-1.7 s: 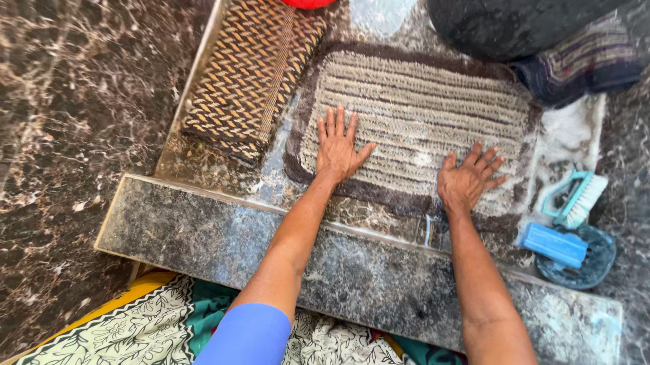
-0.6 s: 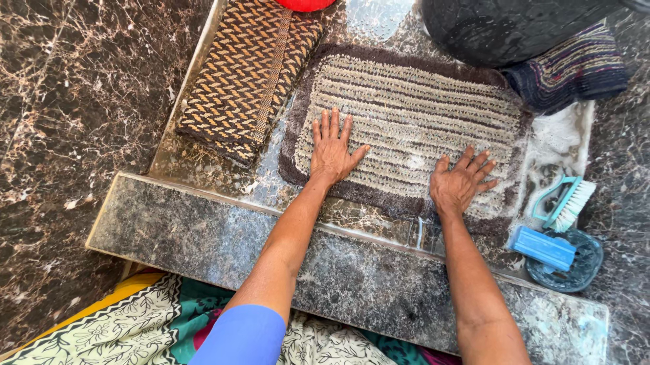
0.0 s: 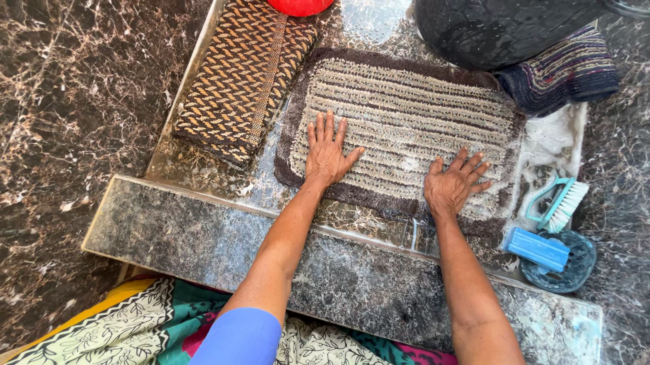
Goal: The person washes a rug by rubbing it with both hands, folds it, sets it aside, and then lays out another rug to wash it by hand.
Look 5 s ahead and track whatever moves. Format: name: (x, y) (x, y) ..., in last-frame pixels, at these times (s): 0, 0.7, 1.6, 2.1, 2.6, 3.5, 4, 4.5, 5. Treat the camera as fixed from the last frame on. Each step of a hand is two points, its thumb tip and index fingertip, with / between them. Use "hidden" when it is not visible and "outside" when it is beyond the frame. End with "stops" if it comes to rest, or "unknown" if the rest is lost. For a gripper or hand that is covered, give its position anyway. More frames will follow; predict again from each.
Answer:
left hand: (363, 147)/(343, 117) (370, 156)/(353, 124) (344, 161)/(333, 129) (348, 161)/(332, 129) (348, 171)/(329, 129) (328, 168)/(327, 133) (327, 171)/(312, 126) (326, 167)/(311, 126) (324, 165)/(304, 121)
right hand: (439, 159)/(467, 150) (439, 161)/(468, 151) (376, 157)/(395, 137) (415, 156)/(439, 142) (418, 152)/(449, 143) (444, 156)/(469, 142) (317, 126)/(329, 100) (457, 145)/(478, 134) (320, 98)/(335, 76)

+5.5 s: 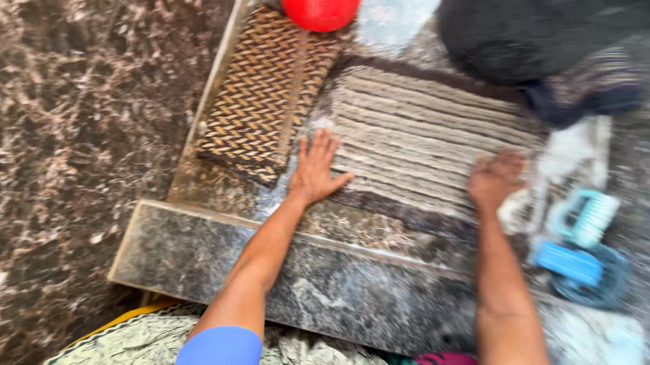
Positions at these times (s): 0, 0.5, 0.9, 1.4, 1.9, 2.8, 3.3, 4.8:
left hand: (353, 176)/(336, 136) (350, 215)/(328, 154) (342, 221)/(327, 155) (352, 200)/(326, 153) (449, 199)/(448, 164) (380, 199)/(381, 168) (346, 184)/(346, 151) (331, 248)/(330, 180)
right hand: (481, 154)/(516, 144) (471, 183)/(497, 170) (348, 182)/(361, 156) (478, 186)/(507, 181) (476, 182)/(506, 176) (477, 182)/(505, 174) (449, 186)/(466, 177) (363, 177)/(384, 154)

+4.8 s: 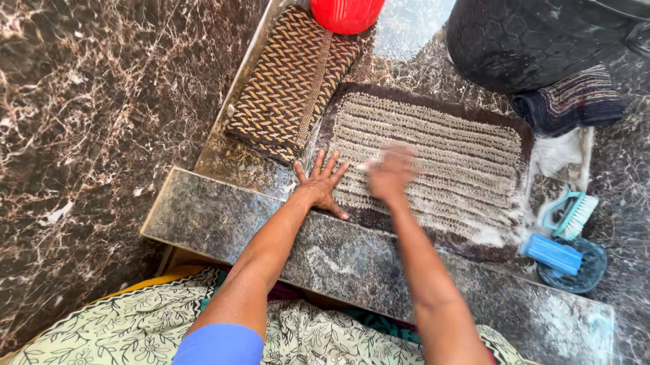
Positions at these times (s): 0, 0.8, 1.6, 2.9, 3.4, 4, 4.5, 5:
left hand: (343, 223)/(345, 163) (345, 221)/(348, 161) (345, 219)/(350, 158) (346, 216)/(352, 157) (394, 183)/(384, 152) (379, 126)/(355, 102) (386, 109)/(372, 84) (348, 206)/(346, 155)
right hand: (375, 163)/(394, 145) (387, 164)/(399, 156) (388, 161)/(400, 154) (458, 169)/(478, 166) (467, 175)/(495, 172) stops

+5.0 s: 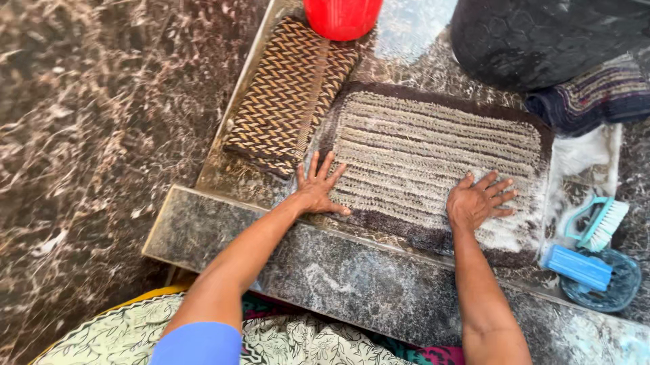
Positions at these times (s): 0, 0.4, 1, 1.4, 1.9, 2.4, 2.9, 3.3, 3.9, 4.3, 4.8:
beige ribbed rug with brown border: (431, 170) (431, 170) (431, 170) (431, 170) (431, 170) (431, 170) (431, 170) (431, 170) (418, 170) (418, 166) (421, 174)
left hand: (347, 216)/(343, 164) (344, 217)/(340, 164) (340, 225)/(340, 165) (347, 217)/(338, 168) (349, 223)/(334, 167) (352, 218)/(338, 164) (330, 195)/(337, 173) (329, 197)/(337, 175) (325, 200)/(334, 178) (322, 196)/(339, 190) (343, 156)/(341, 151)
right hand: (470, 178)/(497, 174) (372, 180)/(380, 160) (369, 188)/(385, 169) (440, 202)/(470, 186) (443, 194)/(469, 182) (440, 197)/(468, 185) (425, 241)/(466, 195) (438, 251)/(451, 205) (473, 245)/(458, 213) (498, 233)/(495, 226) (539, 190)/(537, 177)

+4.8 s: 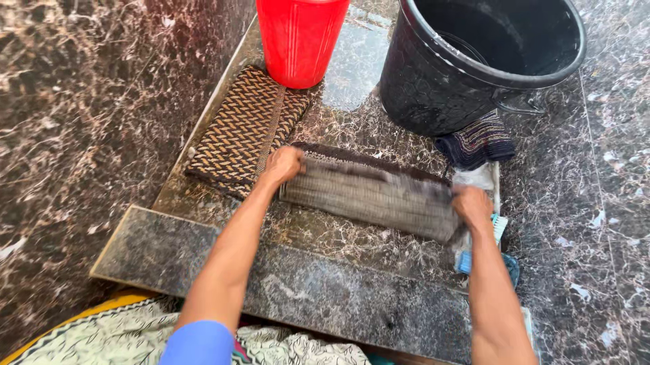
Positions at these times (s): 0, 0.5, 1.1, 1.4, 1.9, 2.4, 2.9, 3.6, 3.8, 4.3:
left hand: (304, 174)/(302, 170) (319, 179)/(317, 161) (318, 178)/(317, 161) (320, 193)/(301, 166) (318, 199)/(296, 163) (315, 202)/(297, 167) (304, 203)/(277, 173) (282, 190)/(282, 179) (280, 195)/(274, 183) (288, 162)/(286, 157)
right hand: (458, 202)/(456, 193) (319, 187)/(326, 170) (334, 185)/(342, 172) (390, 187)/(404, 183) (313, 180)/(323, 162) (432, 192)/(457, 187) (443, 220)/(468, 232) (467, 231)/(467, 243) (459, 234)/(465, 243) (498, 210)/(492, 213)

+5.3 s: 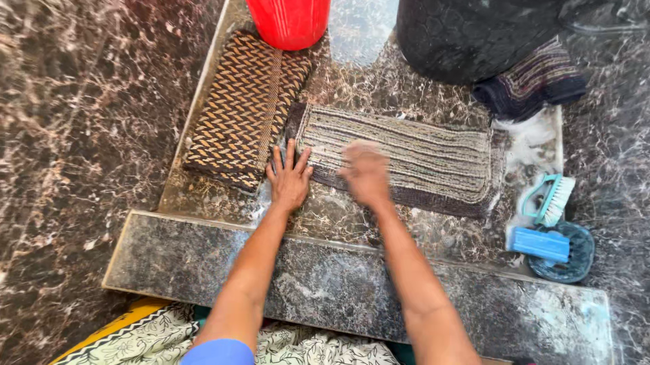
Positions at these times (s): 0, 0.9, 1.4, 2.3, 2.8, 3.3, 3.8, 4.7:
left hand: (309, 169)/(307, 150) (309, 170)/(300, 152) (307, 176)/(301, 167) (372, 161)/(355, 132) (418, 170)/(409, 141) (303, 162)/(291, 140) stops
right hand: (342, 171)/(347, 154) (416, 143)/(435, 129) (333, 166)/(347, 144) (447, 171)/(469, 163) (451, 171)/(473, 163) (447, 174)/(469, 166) (319, 163)/(328, 141) (397, 142)/(406, 128)

